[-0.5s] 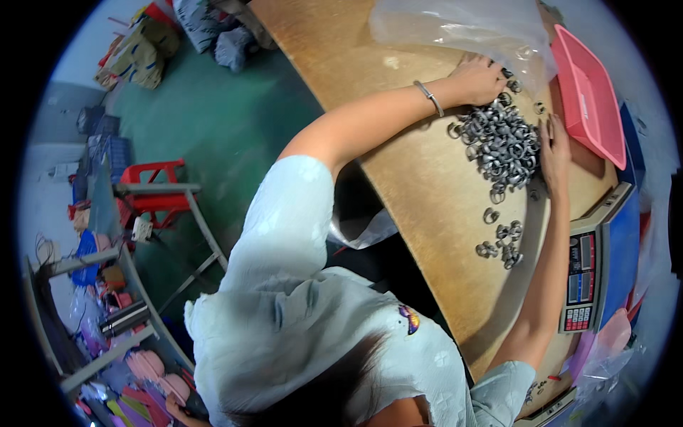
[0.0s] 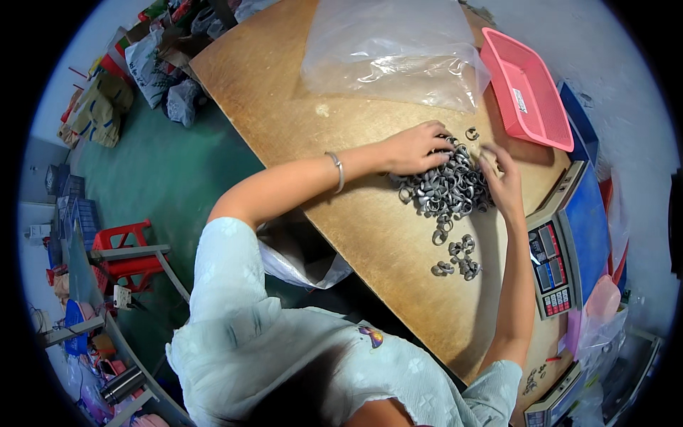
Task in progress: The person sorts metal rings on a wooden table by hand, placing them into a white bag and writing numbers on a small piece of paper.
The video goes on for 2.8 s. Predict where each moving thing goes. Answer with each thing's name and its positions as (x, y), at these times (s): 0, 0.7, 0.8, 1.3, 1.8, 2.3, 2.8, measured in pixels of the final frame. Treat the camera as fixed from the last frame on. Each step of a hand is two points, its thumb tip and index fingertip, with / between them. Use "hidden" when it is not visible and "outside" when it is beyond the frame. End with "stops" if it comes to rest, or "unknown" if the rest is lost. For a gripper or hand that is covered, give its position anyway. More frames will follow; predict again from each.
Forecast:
pile of metal rings: (448, 184) (446, 207) stops
white woven sack: (302, 253) (302, 253) (302, 253) (309, 232) (288, 262) (303, 247) (283, 249)
left hand: (447, 162)/(451, 150) (346, 197)/(345, 180) (284, 204)/(273, 190) (283, 185)/(280, 177) (240, 246)/(240, 247) (261, 215)/(256, 209) (308, 244)/(307, 228)
right hand: (480, 159)/(480, 146) (459, 259)/(471, 235) (417, 299)/(422, 279) (358, 241)/(382, 227) (346, 271)/(352, 268) (375, 259)/(380, 257) (359, 315)/(362, 299)

